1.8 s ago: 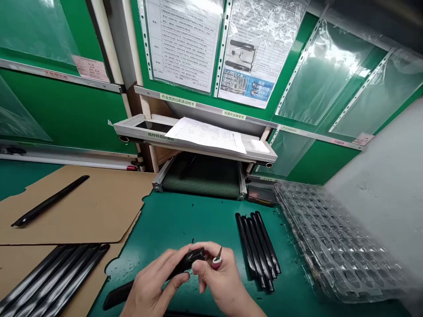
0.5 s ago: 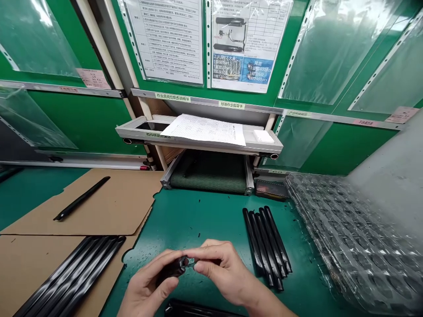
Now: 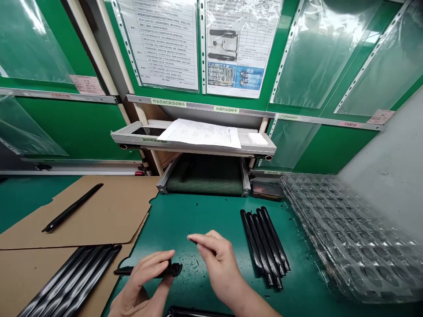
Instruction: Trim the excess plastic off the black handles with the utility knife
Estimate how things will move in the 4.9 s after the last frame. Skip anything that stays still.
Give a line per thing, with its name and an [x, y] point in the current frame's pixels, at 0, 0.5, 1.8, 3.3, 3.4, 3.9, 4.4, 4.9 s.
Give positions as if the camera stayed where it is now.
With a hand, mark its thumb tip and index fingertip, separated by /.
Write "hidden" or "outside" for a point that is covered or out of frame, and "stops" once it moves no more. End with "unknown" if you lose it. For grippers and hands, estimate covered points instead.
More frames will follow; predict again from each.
pink utility knife: [206, 246] [196, 266] [205, 274] [187, 286] [192, 286] [191, 280] [190, 286] [177, 301]
black plastic handle: [151, 269] [125, 274] [165, 246] [134, 254] [141, 257] [142, 269] [134, 262] [128, 262]
left hand: [174, 272]/[170, 265] [169, 268]/[166, 262] [164, 243]/[167, 238] [137, 227]/[155, 224] [141, 228]/[157, 228] [154, 234]/[158, 236] [139, 232]/[149, 235] [134, 235]/[144, 236]
right hand: [196, 246]/[185, 241] [181, 268]/[174, 257] [168, 282]/[174, 262] [177, 296]/[173, 298] [176, 291]/[183, 304] outside/[173, 305] outside/[173, 308] outside

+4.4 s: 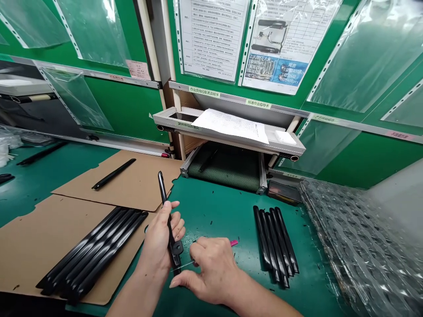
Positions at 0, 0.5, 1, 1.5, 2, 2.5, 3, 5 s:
pink utility knife: [211, 254] [202, 261] [209, 249] [214, 228] [219, 219] [225, 209] [214, 245] [222, 197]
black plastic handle: [169, 222] [165, 220] [172, 225] [175, 229] [163, 227] [158, 214] [175, 233] [198, 225]
left hand: [174, 199]/[180, 204] [172, 200]/[177, 203] [169, 200]/[181, 207] [178, 202]/[182, 216] [175, 217]/[171, 224] [168, 208]/[173, 213] [179, 205]/[184, 219] [196, 218]/[203, 237]
right hand: [167, 286]/[195, 267] [171, 279]/[198, 278] [196, 251]/[189, 246] [201, 225]/[194, 227] [212, 212]/[207, 207] [226, 210]/[217, 217] [166, 291]/[195, 266] [200, 201]/[215, 207]

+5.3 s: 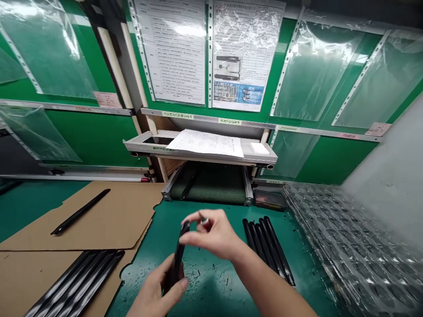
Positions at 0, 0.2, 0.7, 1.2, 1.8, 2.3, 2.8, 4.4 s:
pink utility knife: [205, 221] [186, 251] [201, 256] [205, 248] [198, 239] [198, 262] [182, 295] [197, 268]
black plastic handle: [170, 268] [168, 273] [146, 281] [162, 278] [162, 282] [162, 285] [160, 249] outside
right hand: [176, 243]/[180, 231] [157, 296]/[176, 263] [163, 299]/[194, 274] [160, 274]/[188, 263] [153, 298]/[182, 254] [168, 273]/[189, 281] outside/[167, 304] [164, 305]/[175, 304]

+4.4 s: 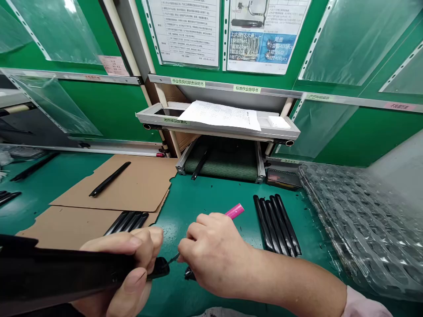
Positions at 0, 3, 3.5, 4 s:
pink utility knife: [211, 231] [212, 191] [227, 180] [200, 234]
right hand: [183, 257]/[194, 258] [205, 193]/[204, 186] [216, 179]/[207, 184] [194, 225]/[183, 241]

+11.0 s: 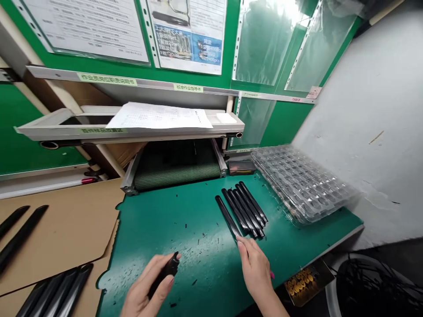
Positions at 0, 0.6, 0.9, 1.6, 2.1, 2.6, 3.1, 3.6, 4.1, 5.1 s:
pink utility knife: [270, 274] [194, 253] [191, 244] [199, 252] [192, 261] [165, 289] [181, 269] [181, 270] [180, 262] [172, 254]
black plastic handle: hidden [156, 267] [151, 265] [133, 260] [172, 238] [121, 243] [130, 247] [126, 245] [129, 246] [118, 243]
right hand: [237, 242]/[234, 237] [179, 260]/[170, 248] [180, 244]/[170, 237] [179, 243]/[169, 234] [159, 273]/[148, 258] [160, 294]/[147, 303] outside/[169, 290] outside/[171, 292] outside/[169, 280] [162, 257]/[158, 261]

